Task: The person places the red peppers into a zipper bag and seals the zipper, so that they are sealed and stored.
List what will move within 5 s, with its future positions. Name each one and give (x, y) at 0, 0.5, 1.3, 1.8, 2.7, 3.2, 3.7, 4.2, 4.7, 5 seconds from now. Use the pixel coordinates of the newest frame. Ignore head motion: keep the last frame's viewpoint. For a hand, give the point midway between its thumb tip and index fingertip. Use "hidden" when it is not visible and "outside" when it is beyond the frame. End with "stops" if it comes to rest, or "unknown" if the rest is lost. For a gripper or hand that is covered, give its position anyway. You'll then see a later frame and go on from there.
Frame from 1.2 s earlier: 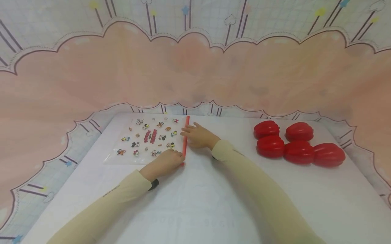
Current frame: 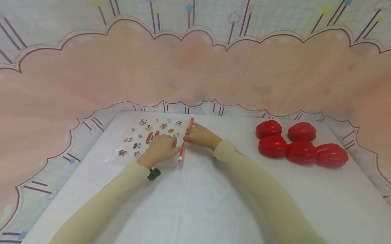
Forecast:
clear cartoon-print zipper bag: (152, 140) (153, 141) (153, 140) (155, 139) (159, 137) (160, 136) (163, 137) stops
left hand: (174, 148) (173, 154) (173, 145) (173, 143) (167, 134) (168, 133) (174, 144) (174, 143) (172, 136) (170, 136)
right hand: (182, 141) (182, 143) (181, 133) (179, 129) (181, 150) (188, 145) (190, 144) (193, 143) (194, 145) (195, 147)

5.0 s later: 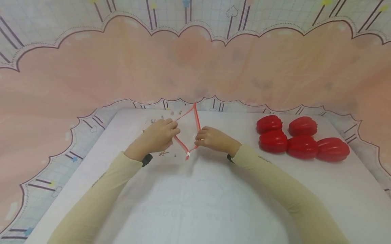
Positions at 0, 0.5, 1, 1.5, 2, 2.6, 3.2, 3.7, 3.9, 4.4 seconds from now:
clear cartoon-print zipper bag: (165, 133) (167, 134) (169, 139) (168, 137) (166, 137) (164, 138) stops
left hand: (169, 134) (170, 137) (170, 134) (172, 132) (165, 134) (167, 142) (162, 145) (163, 143) stops
right hand: (194, 144) (197, 136) (201, 138) (198, 143) (196, 140) (196, 144) (242, 131) (271, 131) (273, 132) (274, 135)

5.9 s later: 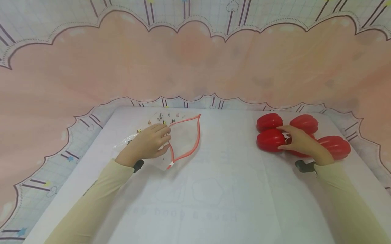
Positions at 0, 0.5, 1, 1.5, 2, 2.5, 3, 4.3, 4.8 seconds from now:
red bell pepper: (271, 140) (270, 141) (268, 140) (266, 139) (261, 134) (256, 128) (244, 125) (205, 133) (201, 134)
left hand: (164, 141) (165, 143) (168, 143) (169, 144) (168, 143) (168, 142) (170, 141) (174, 140) (175, 140)
right hand: (273, 139) (272, 140) (270, 139) (267, 137) (263, 132) (258, 126) (245, 123) (206, 131) (201, 131)

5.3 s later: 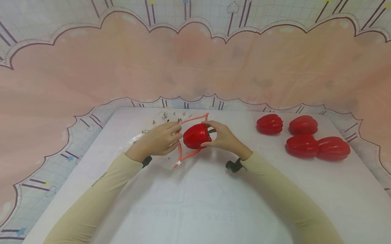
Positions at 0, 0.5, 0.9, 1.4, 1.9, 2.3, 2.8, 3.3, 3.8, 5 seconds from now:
red bell pepper: (197, 136) (196, 139) (195, 141) (193, 142) (192, 145) (191, 142) stops
right hand: (197, 133) (196, 137) (195, 139) (193, 137) (197, 142) (196, 144) (196, 142) (206, 138) (226, 131) (277, 132)

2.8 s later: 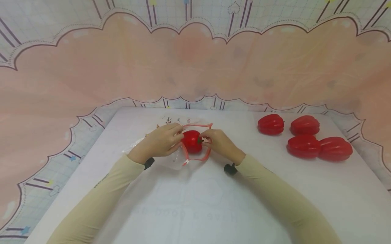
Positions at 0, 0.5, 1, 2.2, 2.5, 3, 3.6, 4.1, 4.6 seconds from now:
right hand: (197, 142) (207, 138) (227, 132) (278, 132) (285, 133) (293, 137) (296, 141) stops

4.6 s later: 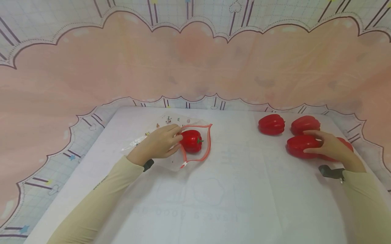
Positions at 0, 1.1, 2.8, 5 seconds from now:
red bell pepper: (303, 146) (301, 145) hidden (289, 143)

